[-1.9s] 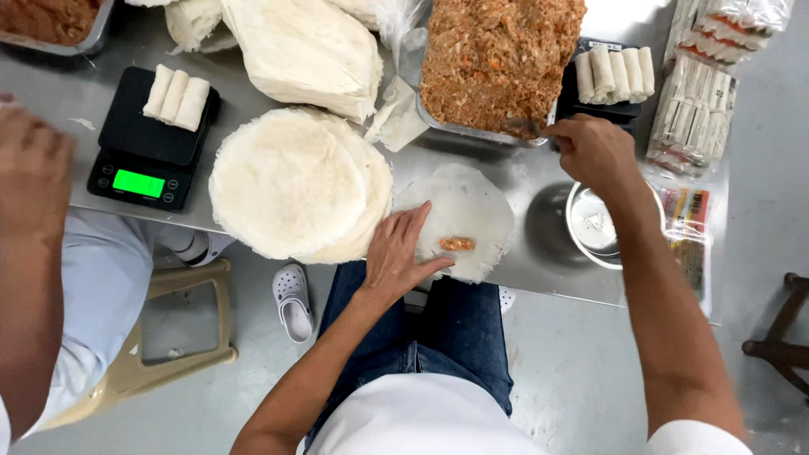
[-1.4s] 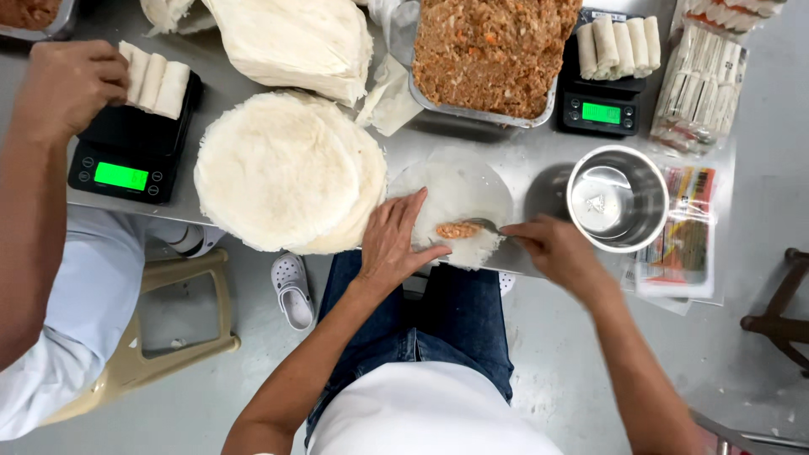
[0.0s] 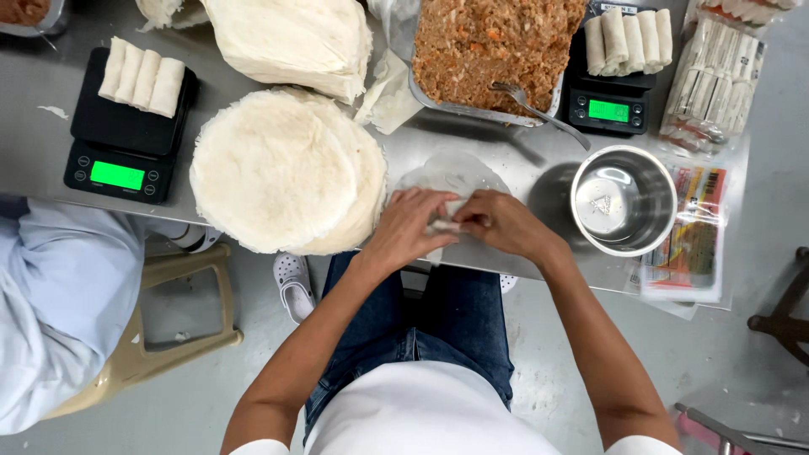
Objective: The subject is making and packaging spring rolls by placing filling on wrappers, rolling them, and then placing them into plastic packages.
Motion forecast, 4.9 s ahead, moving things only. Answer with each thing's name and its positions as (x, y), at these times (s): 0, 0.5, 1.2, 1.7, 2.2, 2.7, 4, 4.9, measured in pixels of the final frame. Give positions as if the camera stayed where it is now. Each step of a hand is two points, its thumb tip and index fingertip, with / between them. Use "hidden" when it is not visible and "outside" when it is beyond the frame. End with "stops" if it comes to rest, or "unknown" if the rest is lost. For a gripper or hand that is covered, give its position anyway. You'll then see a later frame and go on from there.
spring roll wrapper with filling: (449, 209) (452, 199) (450, 212) (450, 214) (448, 213) (451, 215) (449, 194) (468, 196)
left hand: (455, 223)/(458, 199) (470, 227)/(479, 213) (450, 239)/(459, 224) (461, 253)/(461, 230) (461, 255)/(462, 227) (445, 223)/(450, 220) (447, 199)/(449, 190) (471, 203)/(479, 190)
right hand: (465, 225)/(460, 221) (499, 224)/(504, 218) (476, 252)/(461, 243) (536, 197)/(506, 182) (478, 187)/(439, 178) (462, 234)/(459, 219) (462, 200)/(460, 193) (476, 209)/(473, 188)

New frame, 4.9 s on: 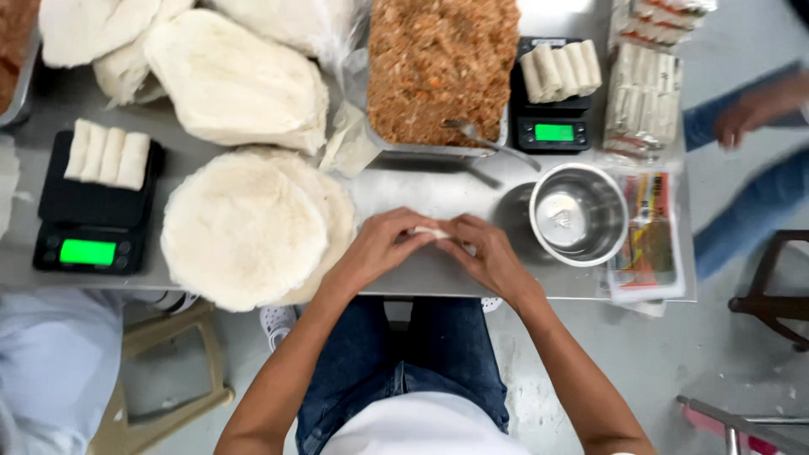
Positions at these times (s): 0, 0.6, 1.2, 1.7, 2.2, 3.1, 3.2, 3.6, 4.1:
spring roll wrapper with filling: (430, 233) (580, 68) hidden hidden hidden hidden hidden hidden hidden
small bunch of round wrappers: (247, 230) (257, 228) (367, 323) (417, 228) (422, 228) (411, 252) stops
left hand: (434, 238)/(440, 225) (304, 270)/(289, 244) (354, 293)/(346, 275) (381, 274)/(371, 246) (394, 269)/(380, 242) (376, 277)/(387, 225) (378, 266)/(376, 220) (376, 272)/(397, 235) (378, 262)/(405, 224)
right hand: (440, 242)/(435, 223) (579, 63)/(581, 58) (375, 305)/(353, 258) (433, 279)/(415, 275) (415, 265)/(409, 264) (413, 246)/(408, 219) (415, 256)/(390, 231) (423, 243)/(430, 220) (417, 240)/(424, 226)

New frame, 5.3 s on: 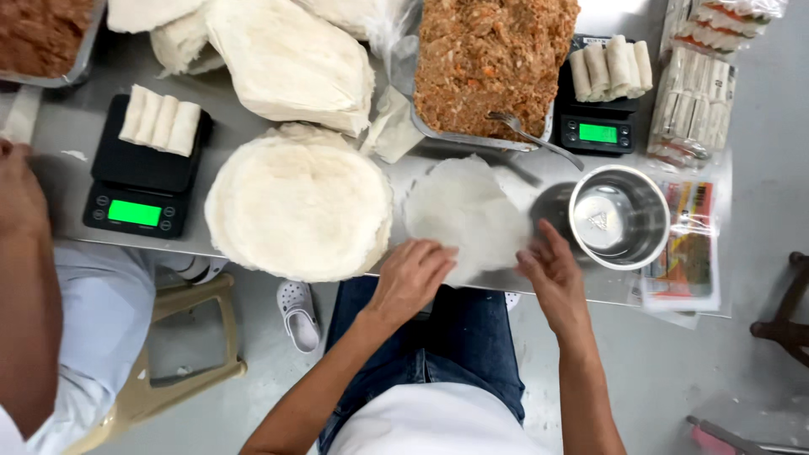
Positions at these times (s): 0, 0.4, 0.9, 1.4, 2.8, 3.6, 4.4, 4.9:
metal fork: (536, 139) (532, 133) (501, 114) (518, 155) (544, 145) stops
thin spring roll wrapper: (464, 217) (452, 218) (463, 223) (460, 229) (462, 222) (445, 226) (458, 238) (454, 241)
left hand: (447, 260)/(447, 251) (515, 245)/(511, 211) (476, 268)/(468, 227) (458, 267)/(430, 214) (446, 250)/(449, 237) (417, 249)/(424, 240) (475, 278)/(467, 253) (473, 278)/(466, 252)
right hand: (531, 247)/(544, 220) (548, 156)/(554, 133) (538, 128)/(514, 119) (551, 183)/(534, 171) (477, 256)/(473, 249) (476, 262)/(454, 248) (515, 212)/(483, 202) (479, 211)/(447, 203)

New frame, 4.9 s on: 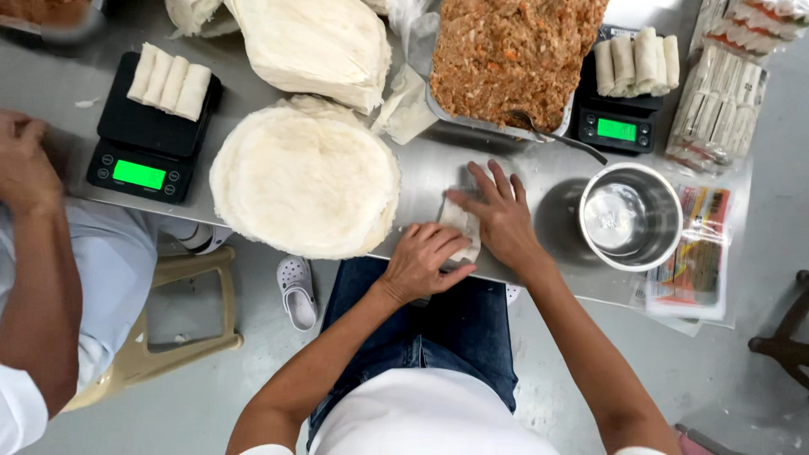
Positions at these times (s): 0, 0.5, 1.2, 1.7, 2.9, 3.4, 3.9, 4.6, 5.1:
thin spring roll wrapper: (459, 229) (466, 223) (468, 214) (463, 214) (481, 227) (649, 91) hidden hidden hidden
small bunch of round wrappers: (305, 181) (305, 181) (305, 181) (305, 181) (305, 181) (305, 181) (307, 176) (447, 196) (464, 195)
left hand: (475, 267)/(470, 241) (461, 240)/(464, 234) (462, 222)/(457, 223) (455, 223)/(459, 217) (467, 227)/(480, 207) (449, 255)/(452, 219) (331, 234)/(342, 216) (382, 200)/(403, 192) (439, 250)/(428, 218)
right hand: (487, 201)/(455, 190) (469, 250)/(474, 241) (478, 229)/(472, 221) (474, 223)/(472, 215) (477, 240)/(477, 212) (645, 116)/(646, 109) (700, 77)/(693, 70) (476, 260)/(460, 250) (446, 246)/(442, 247)

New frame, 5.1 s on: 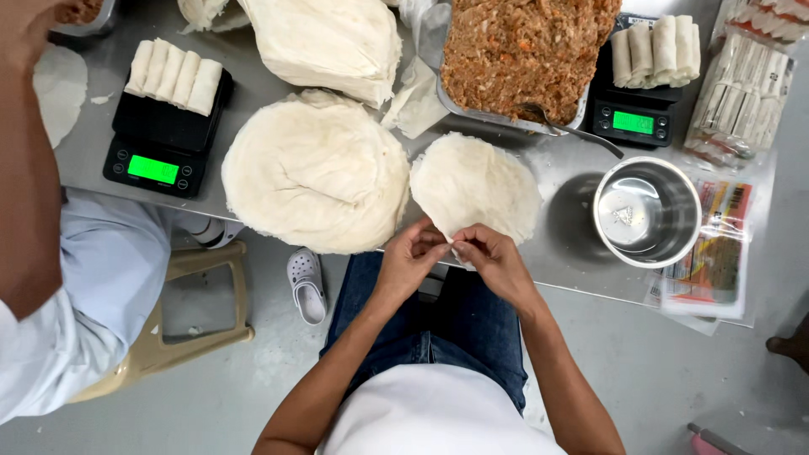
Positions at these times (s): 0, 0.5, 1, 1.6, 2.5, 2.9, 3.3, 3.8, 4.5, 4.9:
small bunch of round wrappers: (474, 190) (478, 189) (478, 193) (454, 231) (449, 245) (312, 188) (306, 181) stops
left hand: (449, 246)/(438, 214) (449, 248)/(440, 214) (443, 245)/(434, 214) (425, 225)/(412, 192) (404, 230)/(426, 194) (297, 177)/(278, 139) (443, 221)/(442, 204) (443, 217)/(428, 181) (451, 231)/(445, 207) (450, 224)/(455, 211)
right hand: (456, 241)/(452, 242) (451, 252)/(455, 235) (454, 236)/(456, 218) (453, 228)/(445, 215) (484, 217)/(478, 200) (515, 210)/(516, 210) (518, 165)/(510, 144) (458, 233)/(460, 226) (463, 230)/(461, 232) (460, 221)/(469, 208)

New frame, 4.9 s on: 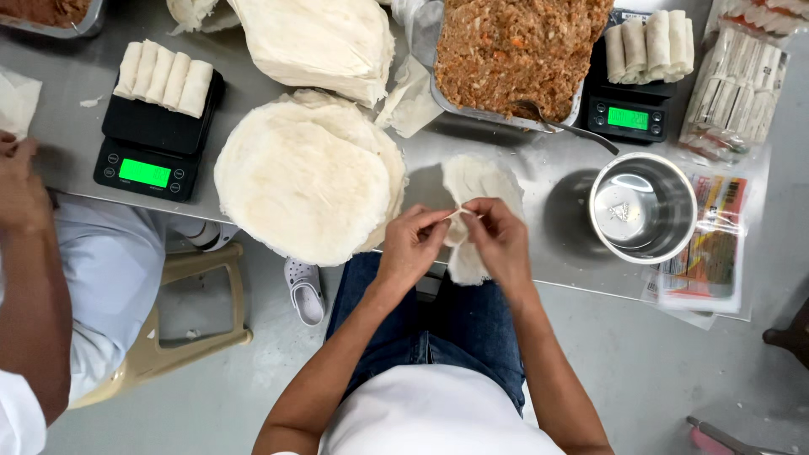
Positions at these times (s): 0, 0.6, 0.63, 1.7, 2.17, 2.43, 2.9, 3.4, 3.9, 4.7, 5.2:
metal fork: (569, 128) (569, 128) (569, 128) (569, 128) (569, 128) (569, 128) (569, 128) (559, 126) (552, 101) (572, 120) hidden
thin ragged-edged wrapper: (480, 215) (478, 228) (478, 228) (471, 244) (465, 242) (425, 200) (439, 293) (473, 184) (471, 205) stops
thin round wrapper: hidden hidden hidden hidden hidden (542, 212) (385, 146) (342, 178) stops
left hand: (448, 224)/(453, 210) (448, 222)/(460, 209) (446, 222)/(457, 209) (447, 228)/(472, 191) (455, 199)/(465, 180) (392, 184)/(396, 179) (435, 282)/(436, 290) (473, 239)/(476, 228) (432, 211)/(420, 169) (467, 255)/(446, 197) (466, 257)/(441, 192)
right hand: (458, 221)/(467, 207) (474, 214)/(477, 196) (478, 212)/(478, 195) (482, 204)/(484, 188) (479, 198)/(478, 188) (594, 199)/(588, 199) (451, 168)/(428, 163) (559, 133)/(576, 113) (590, 114)/(573, 112) (607, 128)/(586, 122) (616, 173)/(589, 156)

